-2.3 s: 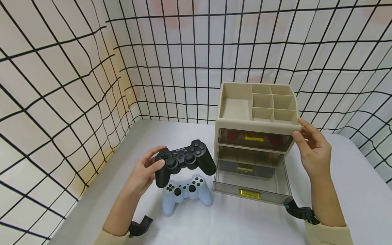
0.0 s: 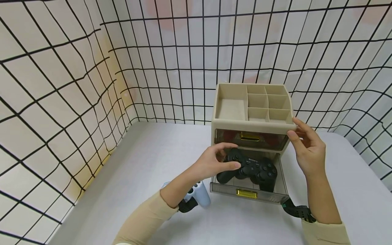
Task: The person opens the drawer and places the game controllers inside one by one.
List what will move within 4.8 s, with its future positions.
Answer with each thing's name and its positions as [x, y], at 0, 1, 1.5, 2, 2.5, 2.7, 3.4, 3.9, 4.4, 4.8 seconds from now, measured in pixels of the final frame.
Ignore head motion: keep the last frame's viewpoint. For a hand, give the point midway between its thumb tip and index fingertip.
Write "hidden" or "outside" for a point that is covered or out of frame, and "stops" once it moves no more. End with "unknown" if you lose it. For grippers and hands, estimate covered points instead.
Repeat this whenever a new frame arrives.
left hand: [241, 155] [245, 159] [243, 162] [239, 165] [237, 169] [237, 168] [245, 191] [243, 201] [246, 196] [246, 194]

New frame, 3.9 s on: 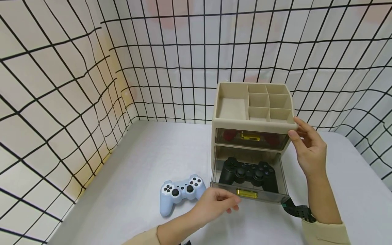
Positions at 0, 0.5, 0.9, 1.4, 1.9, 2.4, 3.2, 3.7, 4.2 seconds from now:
translucent drawer with yellow handle: [248, 193] [248, 193] [248, 192] [248, 187] [249, 181] [248, 175] [248, 164] [246, 159] [246, 156]
left hand: [243, 200] [246, 195] [246, 193] [245, 188] [247, 182] [247, 175] [247, 165] [246, 159] [246, 156]

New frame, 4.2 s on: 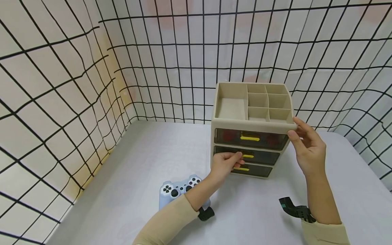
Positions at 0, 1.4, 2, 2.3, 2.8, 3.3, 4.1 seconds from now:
translucent drawer with yellow handle: [244, 169] [243, 169] [243, 172] [243, 177] [242, 185] [243, 192] [244, 201]
left hand: [245, 156] [239, 170] [240, 172] [240, 177] [240, 185] [240, 191] [241, 202]

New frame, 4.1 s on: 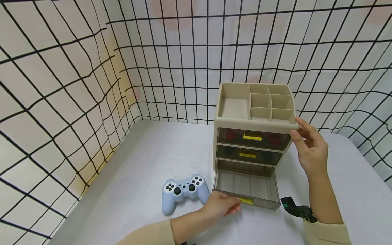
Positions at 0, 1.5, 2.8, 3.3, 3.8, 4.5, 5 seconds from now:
light blue game controller: [185, 189] [185, 189] [185, 189] [184, 189] [187, 187] [184, 184] [196, 176]
left hand: [242, 201] [213, 197] [173, 181] [176, 183] [179, 180] [177, 175] [188, 167]

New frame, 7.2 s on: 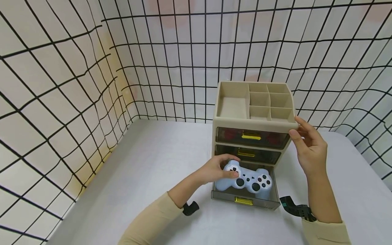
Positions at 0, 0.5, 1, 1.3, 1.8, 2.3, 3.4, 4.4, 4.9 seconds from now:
translucent drawer with yellow handle: [244, 200] [244, 200] [244, 200] [244, 200] [244, 200] [244, 200] [244, 201] [244, 194] [244, 185]
left hand: [242, 168] [242, 170] [240, 169] [236, 170] [235, 177] [234, 177] [239, 205] [244, 195] [244, 185]

